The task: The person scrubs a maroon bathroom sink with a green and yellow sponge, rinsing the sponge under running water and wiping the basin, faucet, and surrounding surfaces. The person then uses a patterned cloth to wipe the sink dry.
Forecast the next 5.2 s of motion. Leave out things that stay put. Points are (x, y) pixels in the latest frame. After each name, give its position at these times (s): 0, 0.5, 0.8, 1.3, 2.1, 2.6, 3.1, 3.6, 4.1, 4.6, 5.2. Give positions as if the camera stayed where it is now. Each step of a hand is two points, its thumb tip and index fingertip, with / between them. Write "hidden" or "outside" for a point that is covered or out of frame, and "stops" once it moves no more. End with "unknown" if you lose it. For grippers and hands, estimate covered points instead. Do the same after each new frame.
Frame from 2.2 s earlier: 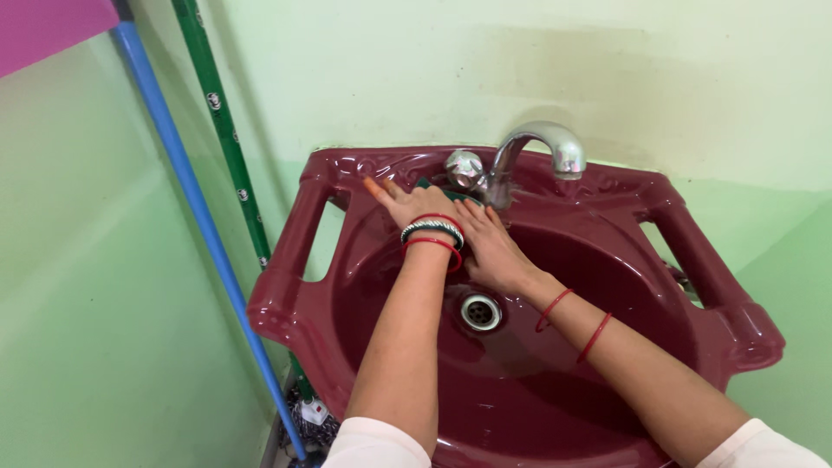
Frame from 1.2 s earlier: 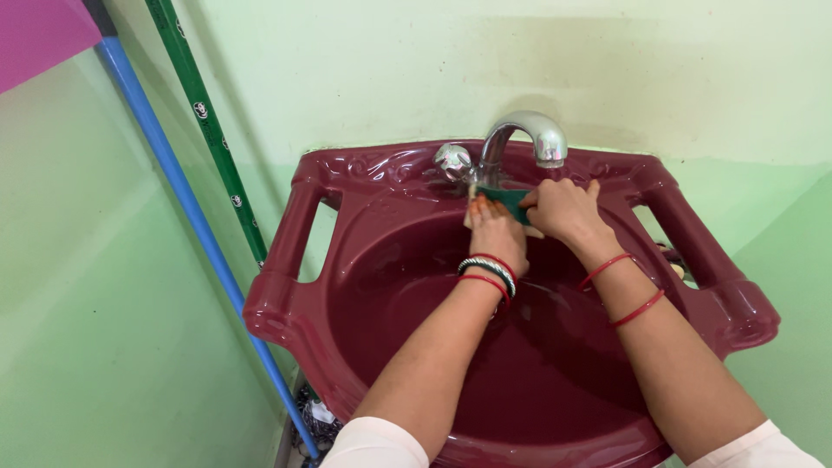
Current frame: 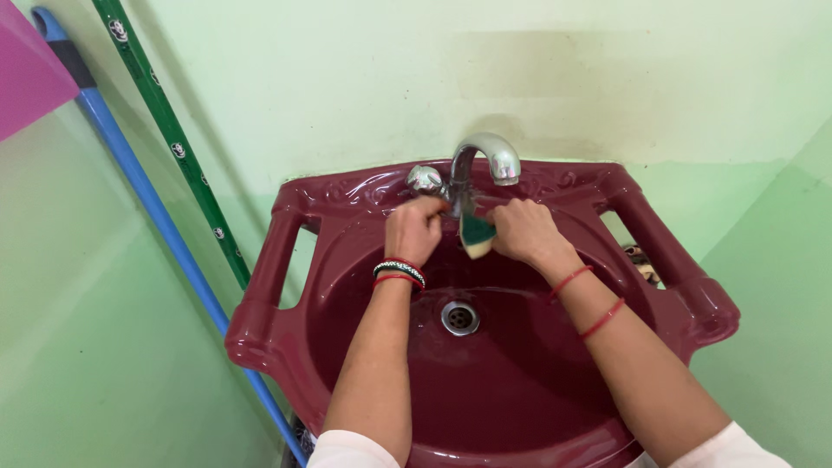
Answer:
green and yellow sponge: (477, 233) (490, 272) (491, 271) (489, 275) (482, 277) (480, 272) (487, 278) (485, 274) (472, 287) (477, 286) (481, 286)
left hand: (433, 214)/(446, 202) (424, 172)/(416, 163) (436, 170)/(416, 166) (430, 163)/(408, 177) (467, 238)/(488, 265) (483, 287)/(473, 282) (489, 306)/(482, 272) (470, 279)/(477, 252) (456, 307)/(446, 287) (452, 164)/(420, 184) (402, 190)/(401, 180)
right hand: (496, 239)/(492, 224) (496, 265)/(462, 245) (498, 264)/(465, 250) (493, 271)/(466, 264) (485, 260)/(472, 265) (484, 272)/(469, 261) (487, 304)/(474, 289) (484, 299)/(487, 288) (471, 309)/(473, 288) (481, 295)/(459, 285) (489, 289)/(468, 281)

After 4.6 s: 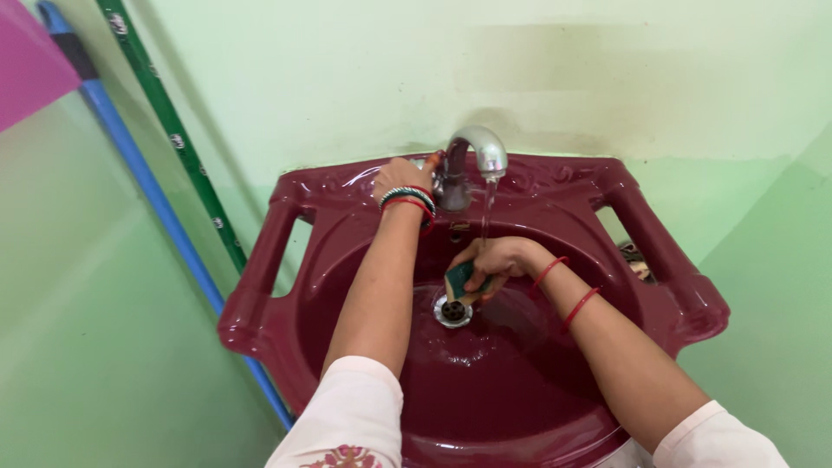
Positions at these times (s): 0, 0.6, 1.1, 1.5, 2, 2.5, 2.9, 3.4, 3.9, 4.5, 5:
green and yellow sponge: (465, 279) (470, 279) (471, 274) (462, 259) (459, 257) hidden hidden hidden hidden (510, 265) outside
left hand: (439, 159)/(408, 179) (392, 184)/(391, 175) (436, 154)/(402, 169) (421, 160)/(405, 170) (467, 280)/(457, 226) (431, 266)/(433, 270) (430, 263)/(433, 265) (458, 281)/(465, 263) (433, 271)/(435, 275) (485, 284)/(470, 235) (820, 346)/(814, 309)
right hand: (468, 288)/(448, 279) (477, 283)/(457, 275) (470, 295)/(458, 279) (460, 271)/(448, 253) (457, 285)/(452, 276) (447, 280)/(457, 277) (450, 263)/(451, 254) (471, 303)/(475, 293) (451, 271)/(458, 277) (496, 286)/(515, 257) outside

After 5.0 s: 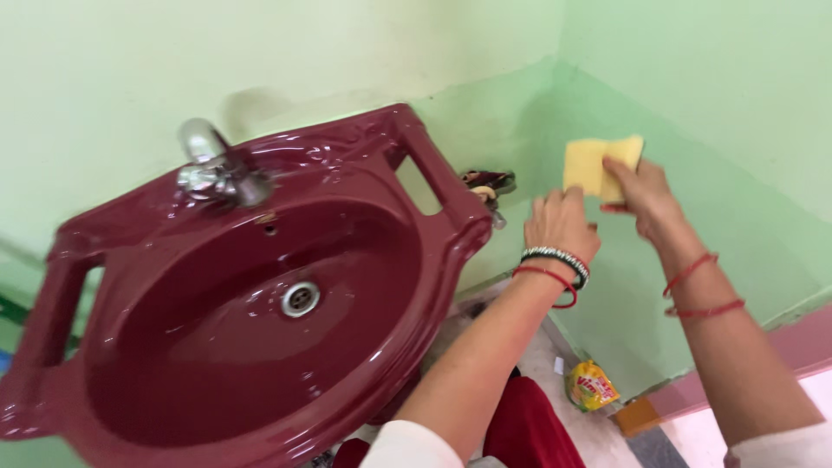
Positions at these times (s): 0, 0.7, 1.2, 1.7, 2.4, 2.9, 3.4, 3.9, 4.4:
green and yellow sponge: (602, 168) (578, 238) (516, 166) (488, 188) (473, 193) stops
patterned cloth: (487, 185) (497, 194) (541, 271) (542, 288) (547, 289) (589, 286) (598, 306) (525, 297) (440, 254)
left hand: (588, 230)/(578, 201) (519, 214)/(520, 207) (518, 285)/(520, 264) (510, 325)/(507, 315) (502, 289)/(534, 289) (557, 284)/(560, 274) (612, 285)/(571, 258) (453, 257)/(538, 250) (402, 261)/(354, 246)
right hand: (608, 160)/(604, 163) (588, 258)/(585, 254) (533, 175)/(538, 165) (504, 191)/(513, 186) (545, 269)/(533, 275) (623, 282)/(625, 270) (601, 278)/(582, 269) (560, 263)/(551, 236) (449, 234)/(463, 210)

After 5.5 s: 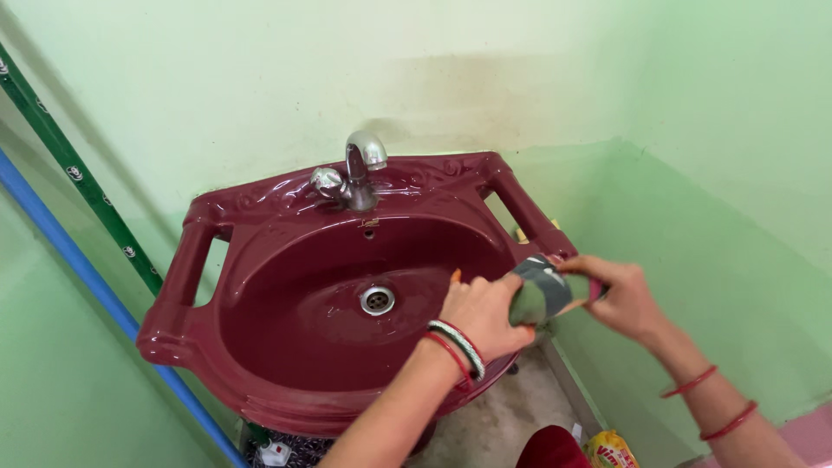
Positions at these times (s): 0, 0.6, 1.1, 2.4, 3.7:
patterned cloth: (549, 290) (519, 292) (519, 323) (518, 323) (365, 395)
left hand: (526, 329)/(514, 289) (465, 283)/(476, 266) (517, 336)/(476, 280) (478, 341)/(458, 266) (330, 433)/(325, 398)
right hand: (575, 295)/(560, 262) (546, 277)/(561, 252) (551, 306)/(533, 277) (520, 326)/(510, 292) (343, 434)/(344, 387)

